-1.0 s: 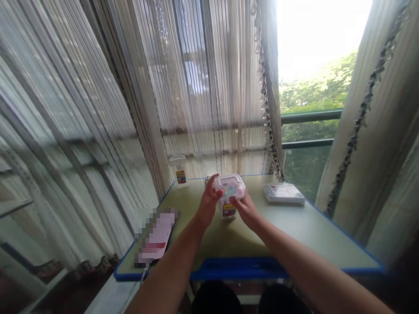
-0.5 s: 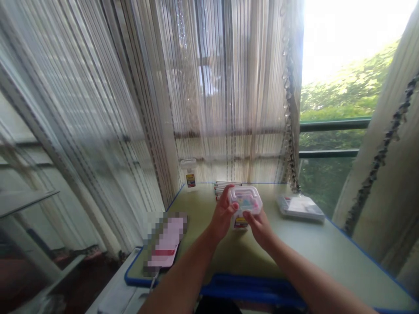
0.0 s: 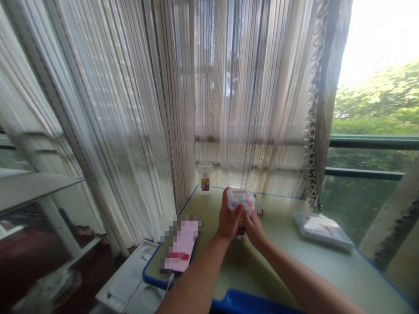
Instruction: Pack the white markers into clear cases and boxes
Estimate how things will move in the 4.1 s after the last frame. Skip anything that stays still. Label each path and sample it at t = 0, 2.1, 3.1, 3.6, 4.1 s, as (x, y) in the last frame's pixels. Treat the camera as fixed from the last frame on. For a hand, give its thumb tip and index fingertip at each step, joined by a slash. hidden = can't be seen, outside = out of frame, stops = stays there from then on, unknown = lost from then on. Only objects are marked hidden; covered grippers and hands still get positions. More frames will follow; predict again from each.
clear box filled with markers: (241, 209) (222, 180) (220, 178) stops
right hand: (243, 208)/(239, 199) (225, 190)/(226, 184) (222, 187)/(227, 192) (222, 187)/(228, 191) (220, 188)/(224, 192)

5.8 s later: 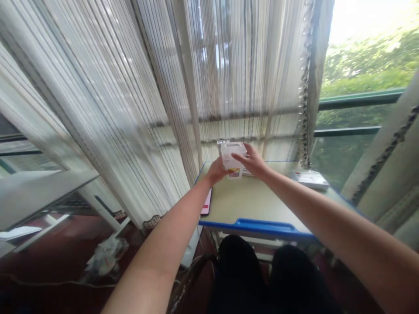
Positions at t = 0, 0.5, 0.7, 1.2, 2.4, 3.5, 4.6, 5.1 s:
clear plastic marker box: (233, 166) (252, 164) (251, 162) (241, 165) (234, 166) (238, 166) hidden (246, 167)
clear plastic box lid: (234, 153) (270, 138) (279, 159) (270, 166) stops
white marker with red end: (245, 177) (245, 177) (245, 177) (245, 177) (250, 173) (251, 164) (246, 171) (244, 173)
left hand: (235, 172)/(231, 159) (255, 170)/(249, 156) (248, 167)/(245, 155) (240, 169)/(236, 159) (232, 169)/(228, 160) (236, 170)/(232, 160) unknown
right hand: (232, 154)/(236, 145) (274, 142)/(271, 144) (276, 159)/(288, 157) (264, 170)/(270, 167) (260, 175)/(259, 176) (258, 162)/(259, 163) (249, 172)/(245, 169) (247, 174)/(245, 172)

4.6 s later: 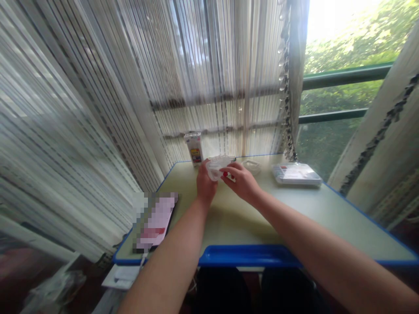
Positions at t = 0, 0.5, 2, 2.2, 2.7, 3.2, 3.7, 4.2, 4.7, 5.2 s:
clear plastic marker box: hidden (220, 168) (211, 166) (209, 167) (210, 168) (205, 164) (211, 167) (211, 167) (216, 165) (219, 165)
white marker with red end: (224, 173) (221, 175) (210, 172) (208, 173) (208, 174) (204, 171) (210, 174) (209, 174) (215, 174) (217, 174)
white marker with purple end: hidden hidden (227, 173) (227, 173) (228, 176) (241, 167) (235, 162) (227, 174) (219, 176) (221, 171)
right hand: (223, 176)/(218, 171) (221, 179)/(218, 177) (232, 180)/(228, 170) (232, 180)/(230, 172) (235, 176)/(234, 176) (243, 155)/(243, 149) (233, 165)/(236, 161) (228, 184)/(229, 180) (219, 179)/(214, 177) (222, 178)/(215, 176)

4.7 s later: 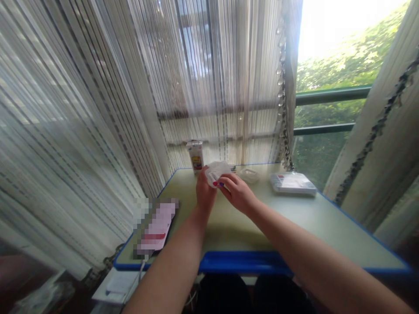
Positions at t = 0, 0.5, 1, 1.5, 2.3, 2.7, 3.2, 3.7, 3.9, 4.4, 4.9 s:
clear plastic marker box: (217, 173) (220, 173) (220, 173) (220, 174) (212, 174) (214, 172) (215, 175) (215, 176) (216, 177) (215, 176) (206, 174)
white marker with red end: (216, 181) (218, 182) (219, 182) (218, 182) (211, 180) (213, 179) (213, 182) (213, 184) (214, 183) (213, 183) (205, 181)
white marker with purple end: (221, 183) (222, 178) (223, 181) (222, 181) (214, 177) (216, 176) (216, 179) (216, 181) (218, 180) (216, 180) (208, 178)
left hand: (216, 179)/(208, 167) (218, 179)/(212, 168) (220, 180)/(212, 167) (217, 180)/(212, 168) (209, 181)/(205, 169) (213, 181)/(207, 170) (212, 183)/(210, 172) (213, 184)/(211, 173) (214, 183)/(212, 173) (213, 180)/(209, 171) (204, 180)/(199, 170)
right hand: (220, 186)/(216, 184) (223, 185)/(216, 183) (223, 184)/(221, 178) (224, 186)/(218, 179) (235, 188)/(233, 179) (233, 189)/(233, 181) (230, 188)/(233, 178) (234, 189)/(232, 180) (233, 188)/(229, 181) (235, 188)/(233, 187) (249, 163)/(247, 162)

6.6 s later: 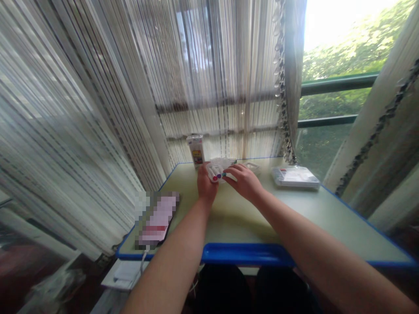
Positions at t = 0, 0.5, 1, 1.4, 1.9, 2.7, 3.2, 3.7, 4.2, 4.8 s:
clear plastic marker box: (218, 169) (218, 170) (215, 169) (215, 170) (214, 171) (213, 170) (215, 170) (225, 175) (218, 172) (217, 170)
white marker with green end: hidden hidden (231, 170) (231, 170) (229, 173) (241, 164) (235, 171) (237, 181) (247, 169) (247, 198)
right hand: (223, 177)/(221, 173) (222, 180)/(221, 171) (238, 176)/(231, 168) (235, 180)/(233, 171) (233, 176)/(231, 174) (264, 170)/(257, 165) (248, 177)/(247, 171) (236, 183)/(238, 181) (268, 162)/(269, 158) (243, 185)/(240, 179)

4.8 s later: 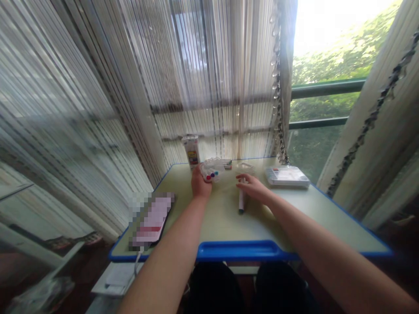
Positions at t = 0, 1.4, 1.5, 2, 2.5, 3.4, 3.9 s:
clear plastic marker box: (211, 170) (213, 171) (214, 172) (214, 172) (214, 172) (222, 175) (224, 178)
white marker with red end: (209, 176) (210, 178) (210, 179) (212, 177) (211, 177) (217, 180) (220, 182)
white marker with purple end: (213, 174) (214, 175) (214, 176) (216, 175) (215, 175) (222, 178) (226, 181)
white marker with light blue end: (216, 172) (218, 174) (218, 174) (220, 174) (219, 174) (226, 177) (229, 180)
white marker with green end: (242, 197) (239, 177) (241, 176) (242, 173) (252, 164) (235, 181) (235, 181)
left hand: (211, 175)/(207, 165) (211, 177)/(208, 166) (212, 177)/(208, 166) (211, 177)/(209, 166) (212, 176)/(210, 166) (219, 179)/(217, 165) (222, 180)/(221, 168)
right hand: (238, 184)/(235, 179) (235, 180)/(232, 179) (236, 179)/(232, 177) (239, 176)/(233, 170) (258, 166)/(263, 163) (235, 185)/(226, 179) (233, 183)/(229, 183)

